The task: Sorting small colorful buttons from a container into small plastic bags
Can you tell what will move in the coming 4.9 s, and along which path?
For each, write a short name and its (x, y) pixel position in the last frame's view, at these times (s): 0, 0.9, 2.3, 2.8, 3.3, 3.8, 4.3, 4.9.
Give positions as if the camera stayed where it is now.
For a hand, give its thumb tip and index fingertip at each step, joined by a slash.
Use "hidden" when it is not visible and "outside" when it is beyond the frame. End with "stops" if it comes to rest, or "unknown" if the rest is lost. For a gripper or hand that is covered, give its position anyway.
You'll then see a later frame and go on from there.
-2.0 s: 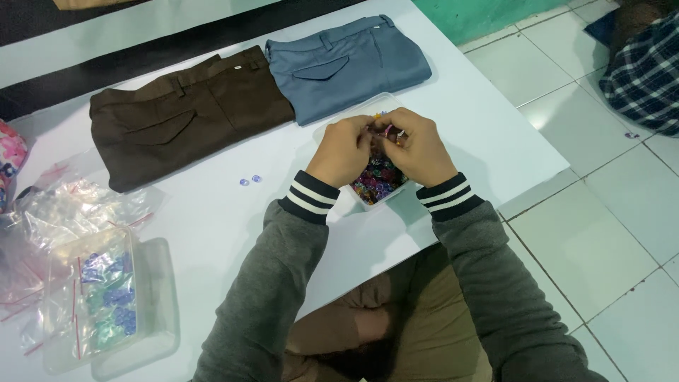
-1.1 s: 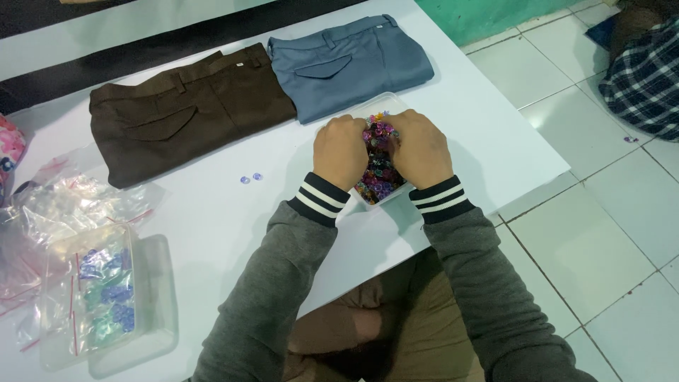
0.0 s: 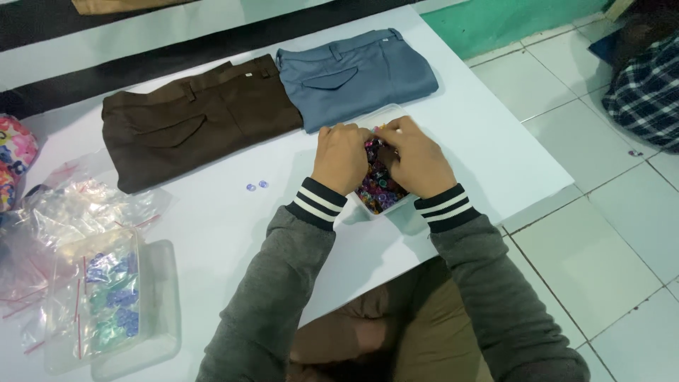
translucent purple button: hidden hidden hidden (237, 195) (251, 196) stops
left hand: (359, 144)/(368, 142) (374, 145)/(376, 140) (372, 140)/(372, 127) (241, 202)/(238, 191) (252, 201)/(249, 191) (237, 197)/(237, 187) (251, 204)/(243, 184) (236, 201)/(233, 188)
right hand: (386, 152)/(375, 141) (386, 147)/(380, 130) (394, 138)/(387, 134) (262, 194)/(261, 189) (259, 198)/(260, 189) (269, 184)/(264, 182) (261, 198)/(261, 186) (275, 206)/(273, 186)

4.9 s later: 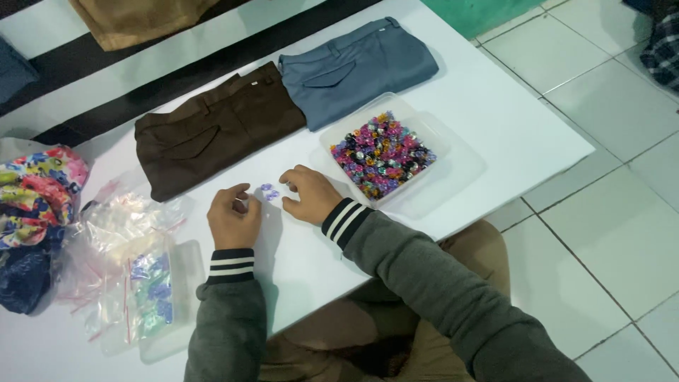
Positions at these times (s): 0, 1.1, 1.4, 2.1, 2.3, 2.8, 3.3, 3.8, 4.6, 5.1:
left hand: (251, 200)/(247, 188) (381, 155)/(389, 131) (371, 142)/(377, 134) (353, 134)/(357, 135) (342, 130)/(348, 125) (352, 119)/(364, 113) (337, 147)/(340, 141) (352, 129)/(357, 112) (357, 135)/(370, 128) (354, 139)/(362, 129)
right hand: (285, 201)/(282, 183) (410, 138)/(396, 119) (417, 144)/(390, 112) (398, 130)/(380, 123) (373, 147)/(364, 134) (393, 128)/(381, 117) (356, 150)/(350, 135) (378, 119)/(365, 109) (402, 144)/(388, 128) (390, 130)/(376, 115)

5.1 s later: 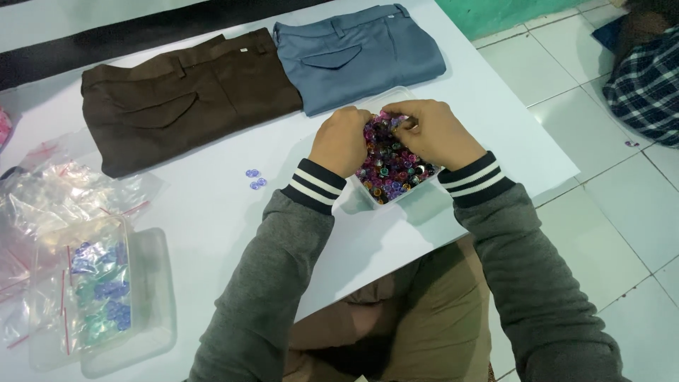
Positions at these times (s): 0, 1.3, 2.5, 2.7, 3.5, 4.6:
left hand: (359, 133)/(368, 123) (365, 134)/(375, 128) (385, 118)/(380, 114) (374, 115)/(375, 111) (375, 134)/(379, 132) (396, 124)/(402, 115)
right hand: (401, 129)/(387, 110) (407, 129)/(393, 102) (397, 131)/(393, 82) (401, 144)/(396, 125) (398, 162)/(393, 149) (409, 125)/(402, 114)

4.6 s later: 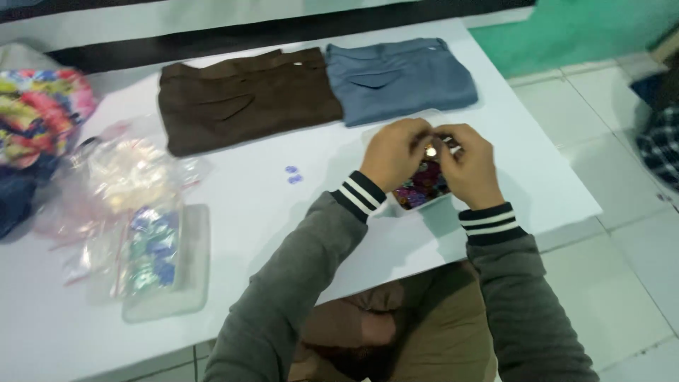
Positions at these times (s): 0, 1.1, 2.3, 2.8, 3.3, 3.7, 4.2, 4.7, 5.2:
left hand: (426, 138)/(432, 131) (288, 189)/(289, 185) (278, 174)/(279, 168) (277, 173)/(275, 164) (275, 208)/(274, 194) (364, 205)/(378, 191) (439, 179)/(441, 176) (402, 149)/(410, 142) (390, 137)/(394, 130)
right hand: (438, 140)/(433, 130) (300, 185)/(294, 182) (301, 174)/(298, 170) (306, 168)/(302, 162) (323, 213)/(322, 193) (432, 210)/(422, 192) (471, 154)/(457, 149) (459, 160)/(454, 157) (417, 164)/(411, 150)

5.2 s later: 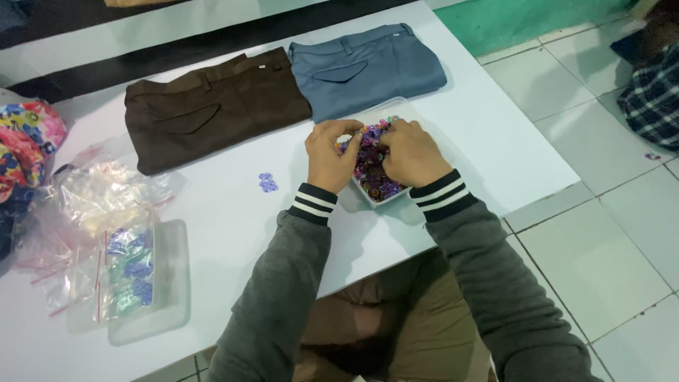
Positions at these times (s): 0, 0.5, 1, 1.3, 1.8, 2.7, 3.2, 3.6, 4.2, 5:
translucent purple button: hidden hidden hidden hidden hidden hidden (346, 158) (266, 205) (271, 203) (272, 206)
translucent purple button: hidden hidden hidden hidden hidden hidden (354, 152) (282, 200) (276, 201) (277, 205)
left hand: (358, 134)/(361, 127) (358, 140)/(363, 132) (360, 138)/(365, 129) (360, 138)/(364, 127) (362, 137)/(366, 128) (363, 152)/(362, 143) (348, 157)/(349, 151) (268, 211)/(266, 203) (274, 211)/(267, 204) (260, 207)/(260, 189)
right hand: (391, 158)/(384, 144) (378, 154)/(371, 145) (381, 146)/(370, 137) (390, 135)/(385, 131) (390, 130)/(384, 125) (380, 135)/(376, 129) (356, 149)/(353, 140) (287, 201)/(281, 199) (283, 203)/(278, 197) (288, 196)/(272, 185)

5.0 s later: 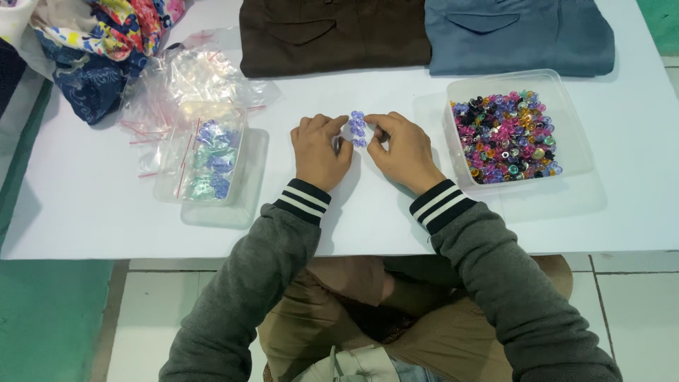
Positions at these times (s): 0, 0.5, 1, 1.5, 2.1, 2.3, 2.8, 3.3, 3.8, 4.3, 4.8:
small clear zip bag: hidden hidden hidden (318, 60) (373, 57) (370, 56) (352, 107) (347, 74) (347, 79) (363, 89) (366, 93)
left hand: (342, 142)/(348, 124) (344, 135)/(345, 114) (288, 111)/(288, 112) (301, 68)/(309, 65) (371, 85)/(369, 85) (364, 81)/(369, 85) (348, 73)/(346, 98) (354, 81)/(355, 94) (355, 94)/(355, 102) (356, 109)/(358, 71) (362, 112)/(363, 65)
right hand: (377, 140)/(364, 123) (374, 137)/(367, 107) (368, 101)/(376, 82) (375, 87)/(376, 66) (387, 72)/(377, 82) (384, 73)/(373, 83) (353, 101)/(353, 89) (361, 88)/(355, 93) (371, 91)/(365, 92) (366, 87)/(359, 88) (356, 96)/(363, 92)

